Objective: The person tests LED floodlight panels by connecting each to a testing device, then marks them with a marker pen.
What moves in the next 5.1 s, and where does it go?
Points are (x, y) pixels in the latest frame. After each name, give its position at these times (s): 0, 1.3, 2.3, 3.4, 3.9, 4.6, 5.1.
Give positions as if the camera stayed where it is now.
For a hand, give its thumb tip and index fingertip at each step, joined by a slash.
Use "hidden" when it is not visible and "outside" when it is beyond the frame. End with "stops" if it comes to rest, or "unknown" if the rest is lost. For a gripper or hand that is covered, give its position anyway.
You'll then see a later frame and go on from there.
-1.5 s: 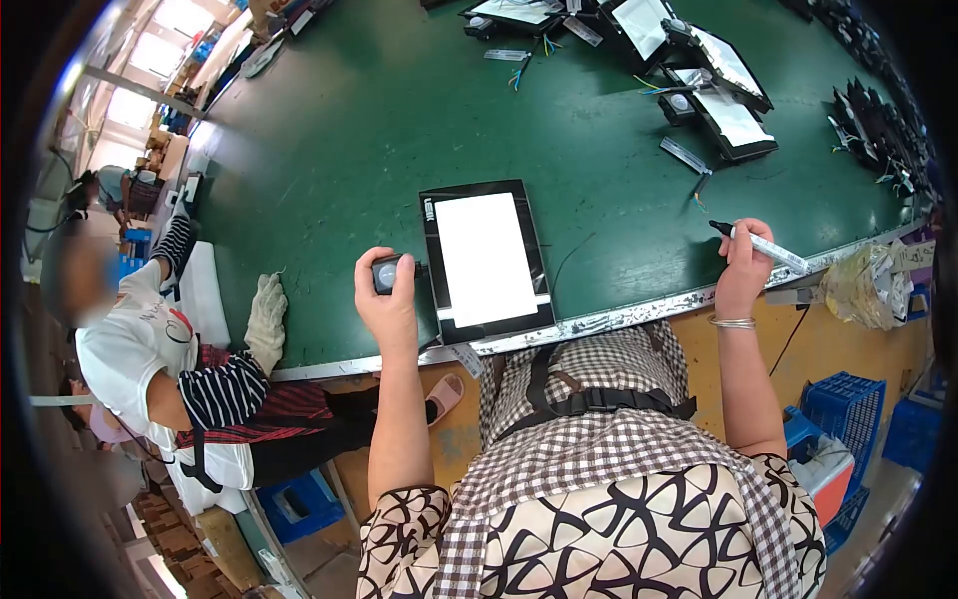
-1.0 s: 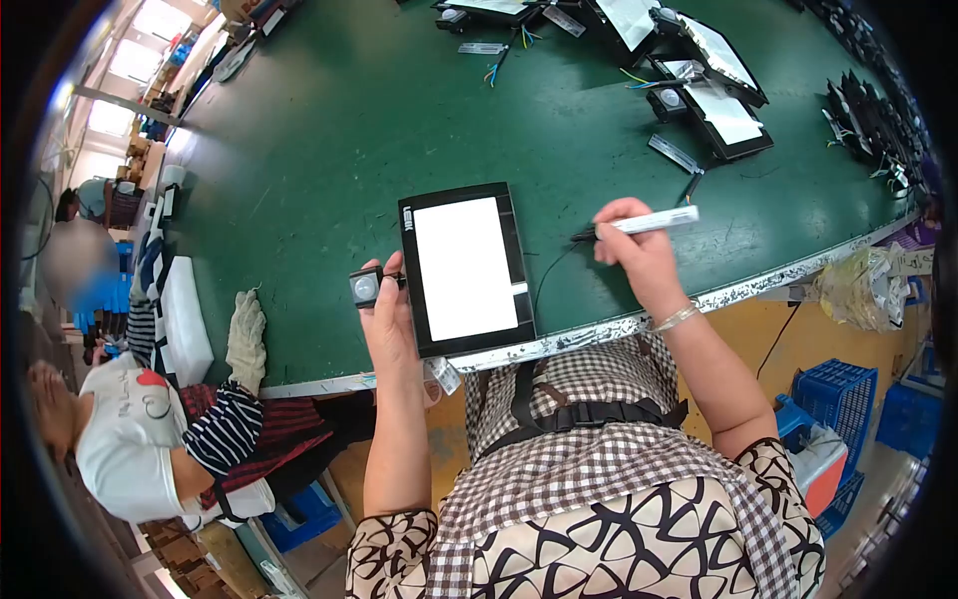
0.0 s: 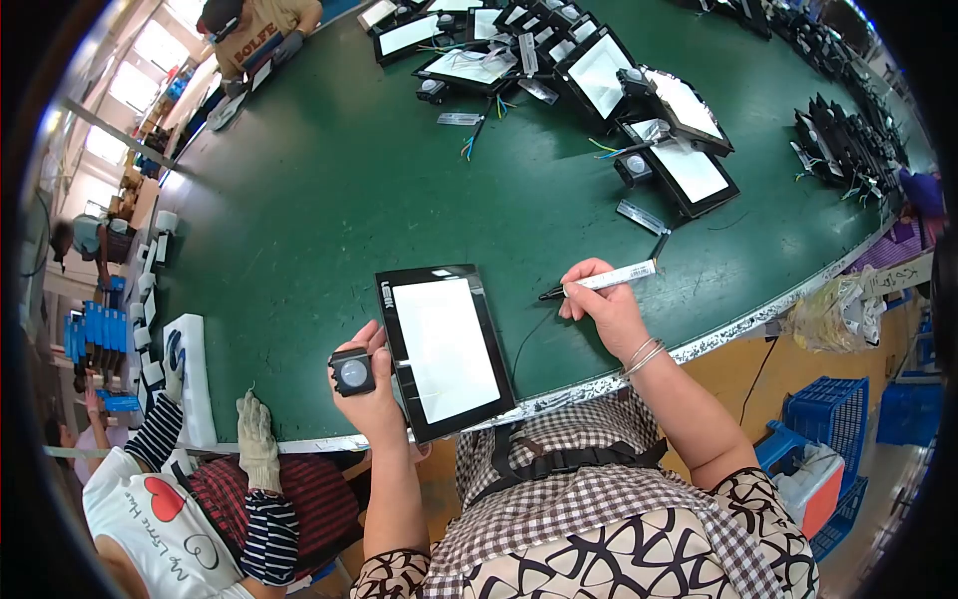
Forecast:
black LED floodlight with motion sensor: (443, 350) (410, 357) (422, 360) stops
white marker pen with black tip: (600, 280) (606, 277) (594, 278) (499, 266) (506, 272) (499, 263) (498, 263)
left hand: (382, 346)/(362, 340) (353, 348)/(336, 346) (360, 352)/(346, 352) stops
right hand: (567, 287)/(569, 284) (578, 278)/(580, 277) (560, 285)/(558, 281) (464, 282)/(471, 286) (471, 288)/(480, 292) (462, 279)/(470, 283) (464, 281)/(473, 285)

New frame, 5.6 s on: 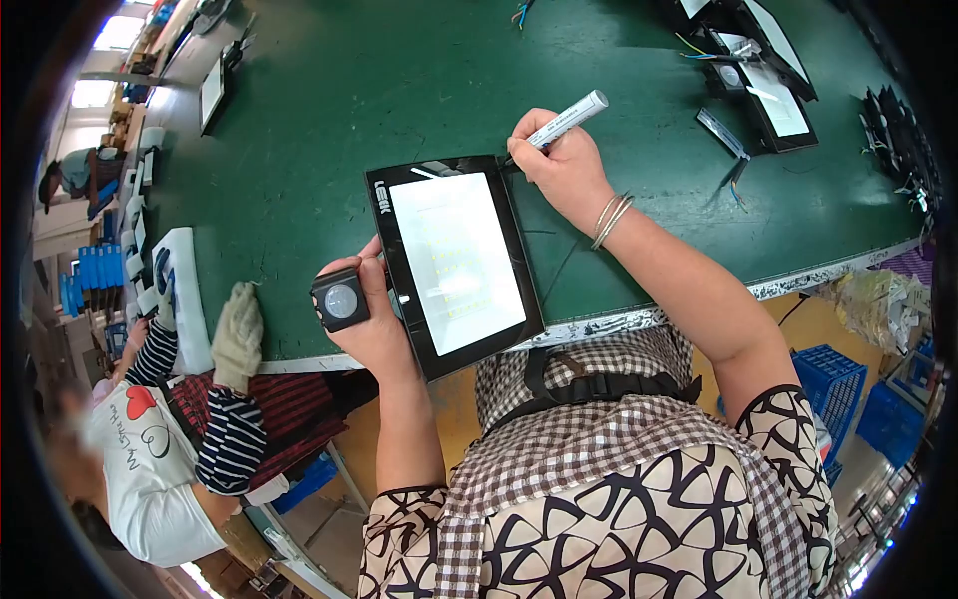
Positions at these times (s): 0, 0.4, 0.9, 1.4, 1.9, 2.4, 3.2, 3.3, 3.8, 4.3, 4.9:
white marker pen with black tip: (557, 129) (556, 127) (553, 127) (656, 221) (681, 338) (673, 340) (690, 327) (697, 353) (690, 335) (721, 351) (683, 350)
right hand: (512, 145)/(520, 153) (512, 140)/(521, 150) (509, 137)/(516, 144) (607, 226)/(612, 224) (633, 325)/(641, 331) (628, 323)/(636, 326) (651, 312)/(656, 317) (654, 328)/(659, 333) (655, 320)/(660, 322) (673, 336)/(682, 332) (651, 334)/(656, 336)

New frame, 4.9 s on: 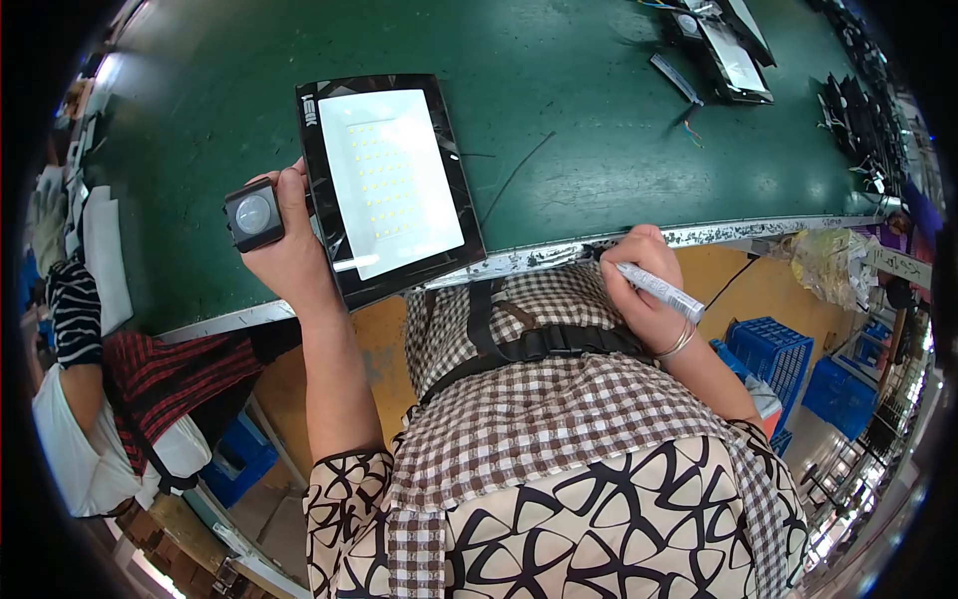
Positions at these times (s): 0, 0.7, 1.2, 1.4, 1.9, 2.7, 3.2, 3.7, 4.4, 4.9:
black LED floodlight with motion sensor: (388, 184) (387, 186) (386, 184) (386, 182) (391, 179) (390, 177) (390, 178) (388, 176) (386, 174) (318, 202)
white marker pen with black tip: (644, 280) (651, 303) (671, 299) (670, 291) (687, 305) (710, 281) (706, 289) (714, 282) (732, 258) (568, 151)
left hand: (287, 170)/(287, 171) (287, 171)/(286, 172) (286, 170)/(285, 173) (286, 172)/(286, 174) (288, 166)/(290, 168) (289, 168)/(289, 171) (289, 170)/(288, 173) (288, 169)/(288, 172) (286, 165)/(287, 170) (228, 187)/(224, 192)
right hand: (607, 264)/(613, 266) (619, 274)/(625, 271) (628, 264)/(633, 267) (631, 263)/(636, 263) (644, 266)/(653, 268) (660, 256)/(671, 254) (656, 267)/(668, 269) (669, 255)/(676, 261) (690, 235)/(696, 233) (517, 149)/(518, 145)

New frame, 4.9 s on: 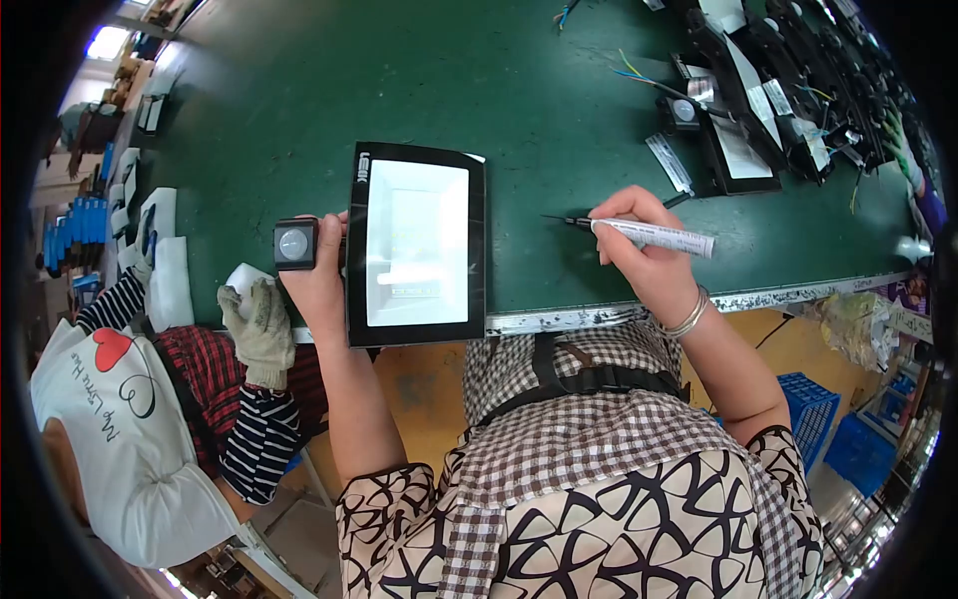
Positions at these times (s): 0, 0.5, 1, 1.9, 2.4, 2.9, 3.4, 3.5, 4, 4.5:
black LED floodlight with motion sensor: (415, 244) (425, 256) (426, 259) (427, 258) (410, 308) (402, 294) (400, 297) (401, 298) (464, 317) (499, 326)
white marker pen with black tip: (639, 234) (566, 182) (557, 183) (570, 141) (593, 199) (539, 179) (511, 166) (512, 170) (559, 193) (558, 224)
left hand: (330, 218)/(323, 219) (342, 237)/(332, 236) (344, 243)/(333, 241) (344, 242)/(339, 244) (386, 220)/(376, 224) (389, 202)/(380, 215) (387, 207)/(381, 212) (387, 205)/(381, 213) (427, 230)/(420, 235) (463, 225)/(460, 240)
right hand: (598, 228)/(599, 223) (522, 190)/(527, 191) (514, 190)/(519, 193) (530, 138)/(533, 144) (551, 204)/(555, 204) (498, 193)/(502, 196) (474, 186)/(480, 188) (474, 186)/(480, 188) (500, 210)/(503, 210) (506, 236)/(509, 233)

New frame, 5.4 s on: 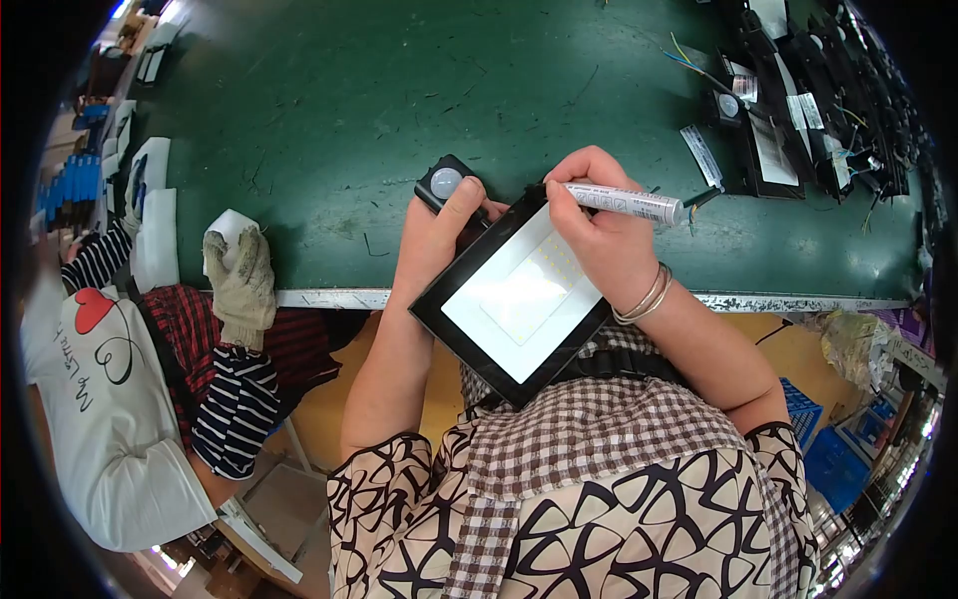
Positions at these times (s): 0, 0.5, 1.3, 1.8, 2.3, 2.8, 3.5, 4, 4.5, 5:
black LED floodlight with motion sensor: (519, 294) (520, 281) (520, 285) (523, 287) (523, 290) (548, 285) (551, 284) (535, 252) (534, 216) (508, 239)
white marker pen with black tip: (608, 199) (567, 249) (572, 247) (532, 281) (617, 261) (662, 187) (677, 185) (717, 255) (706, 263) (698, 233)
left hand: (470, 177)/(485, 204) (426, 162)/(480, 199) (422, 160)/(480, 195) (417, 161)/(477, 197) (427, 178)/(482, 207) (447, 182)/(490, 203) (449, 181)/(495, 200) (418, 190)/(448, 185) (475, 225)/(440, 172) (515, 341)/(528, 345)
right hand: (550, 189)/(558, 187) (501, 250)/(508, 244) (509, 239)/(519, 235) (470, 279)/(478, 274) (556, 244)/(563, 243) (612, 171)/(616, 173) (629, 166)/(633, 170) (680, 233)/(683, 234) (673, 247)/(675, 247) (646, 222)/(651, 223)

